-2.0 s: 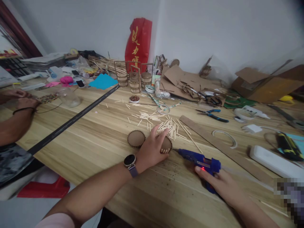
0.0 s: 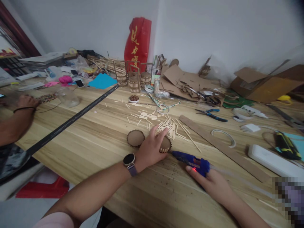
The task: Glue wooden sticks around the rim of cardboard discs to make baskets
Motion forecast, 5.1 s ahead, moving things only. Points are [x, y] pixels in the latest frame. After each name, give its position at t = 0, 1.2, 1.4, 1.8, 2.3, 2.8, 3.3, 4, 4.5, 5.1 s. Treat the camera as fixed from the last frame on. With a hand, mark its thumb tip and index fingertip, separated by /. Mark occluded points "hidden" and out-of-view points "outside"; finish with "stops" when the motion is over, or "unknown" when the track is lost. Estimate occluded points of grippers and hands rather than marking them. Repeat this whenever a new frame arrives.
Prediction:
blue hot glue gun: [196, 165] [196, 164] [198, 163] [204, 171] [198, 174] stops
short wooden stick: hidden hidden hidden hidden hidden hidden [179, 147] [170, 151] stops
right hand: [186, 167]/[182, 166] [186, 166]/[182, 165] [187, 163]/[185, 166] [198, 167]/[200, 184] [193, 148]/[197, 154] [183, 137]/[179, 139] [178, 148]/[180, 151] [170, 151]/[170, 154] stops

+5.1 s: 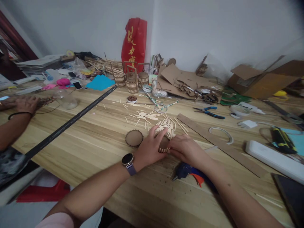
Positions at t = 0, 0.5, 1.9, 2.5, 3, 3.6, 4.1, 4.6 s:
blue hot glue gun: [194, 171] [194, 171] [205, 156] [200, 156] [194, 157] [194, 157] [201, 155] [198, 168]
right hand: [168, 150]/[169, 152] [167, 150]/[169, 152] [203, 169]/[197, 160] [186, 160]/[183, 157] [183, 161]/[180, 160] [184, 160]/[181, 159] [189, 157]/[190, 166] [193, 156]/[202, 166]

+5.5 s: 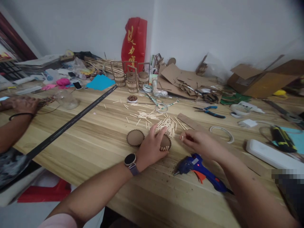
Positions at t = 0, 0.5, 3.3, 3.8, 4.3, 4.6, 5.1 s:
blue hot glue gun: [198, 167] [198, 167] [200, 167] [200, 161] [200, 154] [196, 155] [193, 155]
short wooden stick: [182, 138] [171, 147] hidden hidden hidden hidden hidden
right hand: [181, 139]/[182, 144] [173, 148]/[170, 151] [207, 180]/[210, 178] unknown

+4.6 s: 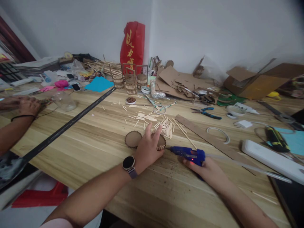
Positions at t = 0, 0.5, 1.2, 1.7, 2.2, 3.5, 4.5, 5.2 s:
blue hot glue gun: [193, 156] [190, 155] [189, 155] [190, 155] [190, 155] [200, 166] [188, 167] [188, 167]
right hand: [182, 160]/[180, 159] [181, 159]/[178, 158] [181, 158]/[178, 158] [181, 158]/[178, 158] [181, 158]/[178, 158] [190, 162]/[195, 177] [176, 137]/[171, 141] [172, 146]/[170, 148]

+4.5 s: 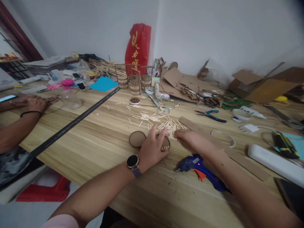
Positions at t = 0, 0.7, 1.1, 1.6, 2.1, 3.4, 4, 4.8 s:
blue hot glue gun: [199, 167] [199, 167] [199, 167] [199, 167] [199, 167] [201, 159] [202, 152] [195, 154]
right hand: [179, 139]/[175, 143] [176, 147]/[174, 149] [172, 149]/[171, 151] [171, 148]/[172, 151] [171, 148]/[172, 151] [207, 169]/[206, 166] [191, 159]/[191, 165] [186, 158]/[186, 164]

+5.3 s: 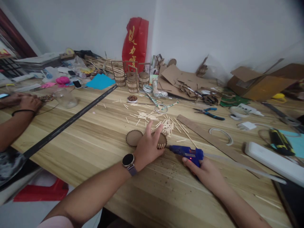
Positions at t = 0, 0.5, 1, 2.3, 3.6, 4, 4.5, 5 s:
blue hot glue gun: [191, 155] [191, 155] [191, 154] [197, 168] [192, 170] stops
right hand: [183, 157]/[180, 160] [183, 157]/[178, 154] [182, 157]/[177, 154] [195, 159]/[205, 170] [172, 145]/[169, 148] [169, 144]/[166, 147] [170, 144]/[168, 148] [170, 144]/[168, 148]

